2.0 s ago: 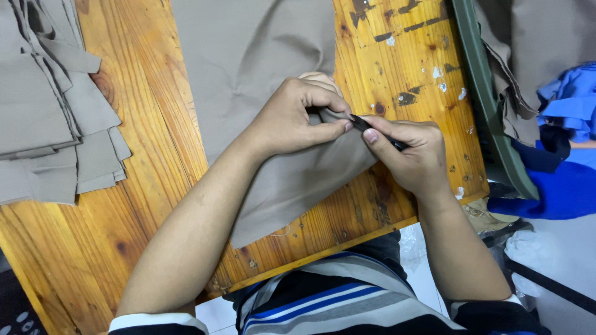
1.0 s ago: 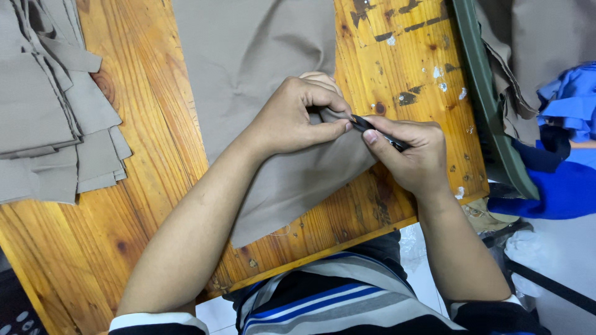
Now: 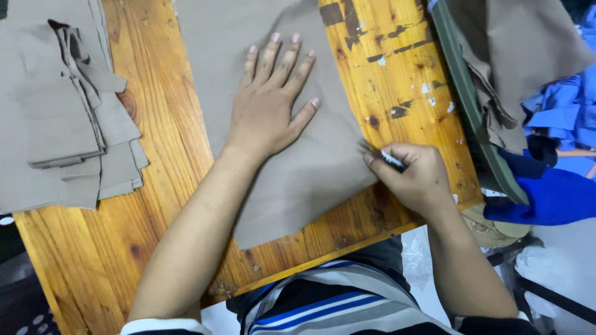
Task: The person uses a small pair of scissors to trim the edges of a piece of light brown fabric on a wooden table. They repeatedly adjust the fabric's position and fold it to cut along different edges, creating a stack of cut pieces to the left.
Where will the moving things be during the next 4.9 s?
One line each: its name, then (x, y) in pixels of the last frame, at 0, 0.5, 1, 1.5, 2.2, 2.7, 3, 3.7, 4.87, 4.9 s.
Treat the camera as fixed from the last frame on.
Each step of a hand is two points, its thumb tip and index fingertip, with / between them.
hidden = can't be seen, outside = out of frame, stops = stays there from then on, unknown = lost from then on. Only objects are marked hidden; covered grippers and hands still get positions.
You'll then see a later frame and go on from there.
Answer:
large light brown fabric piece: (259, 95) (231, 99) (222, 98) (219, 97) (221, 97) (219, 99) (221, 96) (223, 99) (228, 101) (228, 101)
small black scissors: (383, 156) (363, 182) (444, 158) (408, 161) (386, 127) (383, 129) (384, 129) (411, 111) (374, 150) (375, 150)
left hand: (317, 101)/(314, 53) (298, 111)/(259, 63) (279, 109)/(238, 62) (273, 105)/(233, 59) (273, 107)/(233, 62) (273, 108)/(234, 63) (289, 121)/(280, 90) (352, 138)/(350, 142) stops
right hand: (368, 158)/(380, 172) (341, 183)/(368, 179) (411, 147)/(432, 172) (376, 176)/(406, 177) (349, 143)/(384, 141) (362, 134)/(387, 141) (362, 134)/(389, 143) (401, 117)/(395, 122) (362, 149)/(368, 137) (362, 149)/(367, 137)

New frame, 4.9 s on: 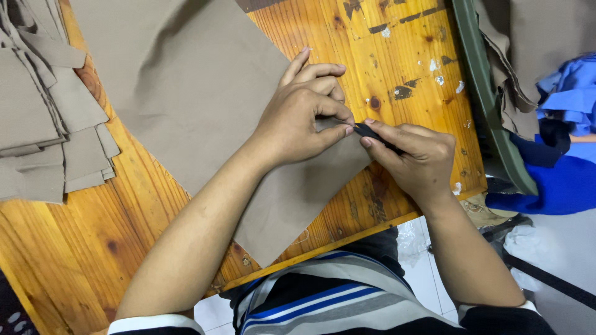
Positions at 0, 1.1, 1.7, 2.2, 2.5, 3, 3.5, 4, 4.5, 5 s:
small black scissors: (377, 137) (419, 136) (416, 129) (413, 128) (412, 134) (411, 129) (417, 135) (391, 140) stops
left hand: (355, 128)/(353, 128) (355, 125)/(353, 127) (355, 125)/(352, 126) (352, 123)/(351, 126) (375, 149)/(377, 112) (380, 152)/(374, 145) (373, 146)/(375, 136) stops
right hand: (363, 136)/(369, 122) (412, 129)/(404, 123) (389, 131)/(387, 129) (386, 134)/(386, 137) (386, 139)/(386, 143) (389, 131)/(388, 138) (430, 129)/(398, 125) (394, 142)/(383, 134) stops

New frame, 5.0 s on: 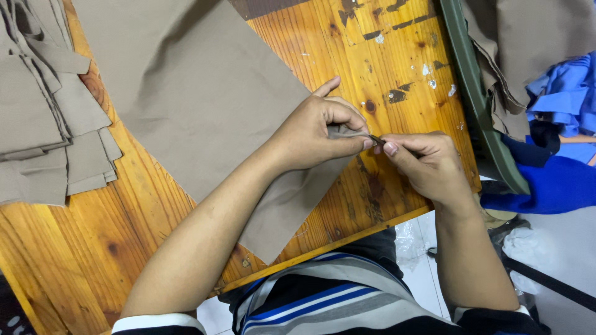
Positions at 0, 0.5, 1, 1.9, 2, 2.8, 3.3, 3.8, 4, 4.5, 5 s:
small black scissors: (384, 143) (386, 142) (398, 137) (389, 135) (389, 135) (398, 133) (461, 100) (399, 111) (399, 108) (358, 142) (348, 121)
left hand: (368, 146)/(370, 140) (368, 146)/(371, 138) (361, 142)/(366, 138) (364, 136)/(365, 134) (362, 135)/(361, 133) (364, 144)/(366, 138) (359, 121)/(355, 124) (359, 122)/(363, 115) (360, 120)/(362, 113) (350, 99)/(354, 95) (346, 94)/(346, 94)
right hand: (386, 143)/(374, 137) (391, 144)/(379, 137) (373, 137)/(373, 132) (360, 142)/(367, 134) (360, 141)/(365, 135) (373, 139)/(378, 136) (440, 100)/(430, 90) (366, 114)/(370, 109) (374, 107)/(373, 106) (368, 127)/(348, 134) (350, 126)/(339, 132)

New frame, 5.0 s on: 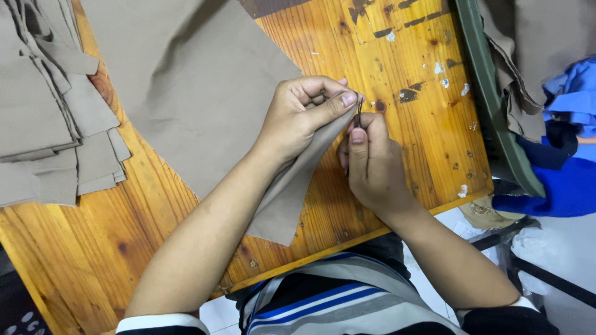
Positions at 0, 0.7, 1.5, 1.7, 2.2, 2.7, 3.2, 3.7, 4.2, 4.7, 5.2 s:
small black scissors: (358, 123) (353, 121) (354, 119) (355, 118) (356, 117) (359, 135) (359, 137) (357, 137) (360, 138) (408, 120) (400, 131)
left hand: (357, 95)/(356, 95) (354, 93)/(354, 93) (354, 97)/(355, 96) (354, 99)/(354, 96) (354, 99)/(354, 98) (362, 103)/(363, 99) (359, 102)/(359, 101) (355, 102)/(356, 101) (357, 103)/(358, 100) (366, 130)/(369, 122) (369, 131)/(372, 125)
right hand: (360, 128)/(349, 134) (355, 126)/(345, 133) (358, 123)/(345, 131) (359, 122)/(342, 131) (363, 119)/(346, 134) (372, 121)/(350, 137) (368, 122)/(349, 139) (367, 123)/(348, 142) (368, 124)/(351, 142) (416, 117)/(391, 109) (382, 131)/(380, 118)

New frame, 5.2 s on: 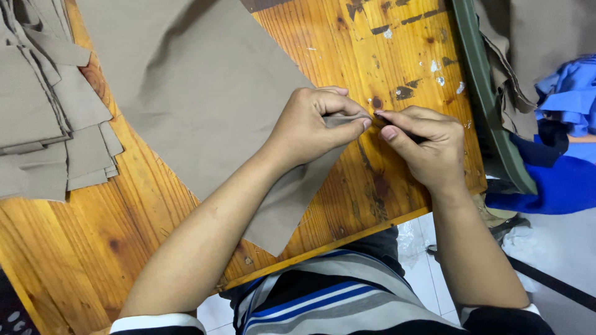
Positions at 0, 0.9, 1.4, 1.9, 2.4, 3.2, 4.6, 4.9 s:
large light brown fabric piece: (211, 76) (211, 77) (211, 74) (212, 70) (211, 74) (222, 80) (229, 86) (229, 86)
small black scissors: (398, 128) (393, 131) (394, 125) (387, 139) (403, 139) (367, 87) (356, 99) (355, 97)
left hand: (367, 127)/(369, 121) (365, 128)/(370, 123) (362, 152)/(380, 96) (285, 75)/(275, 20) (317, 129)/(305, 99) (326, 101)/(328, 86) (330, 103)/(333, 92) (329, 102)/(332, 91)
right hand: (380, 127)/(378, 114) (375, 125)/(373, 121) (369, 126)/(373, 122) (360, 137)/(372, 133) (375, 149)/(381, 137) (341, 92)/(341, 77) (337, 102)/(338, 94) (334, 103)/(338, 89)

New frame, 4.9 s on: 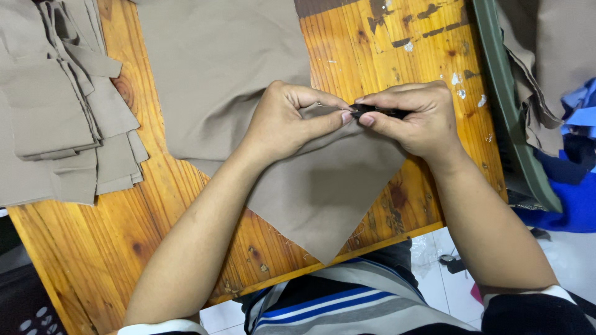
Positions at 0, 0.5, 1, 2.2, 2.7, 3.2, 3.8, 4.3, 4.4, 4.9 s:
left hand: (350, 116)/(354, 105) (351, 116)/(354, 105) (350, 116)/(354, 107) (347, 120)/(350, 114) (345, 119)/(350, 113) (345, 122)/(350, 112) (335, 121)/(342, 114) stops
right hand: (355, 116)/(360, 102) (356, 114)/(360, 106) (354, 116)/(359, 106) (351, 118)/(356, 100) (351, 114)/(355, 107) (353, 115)/(354, 109) (352, 115)/(356, 98) (350, 119)/(351, 107) (350, 118)/(351, 108) (351, 115)/(350, 112)

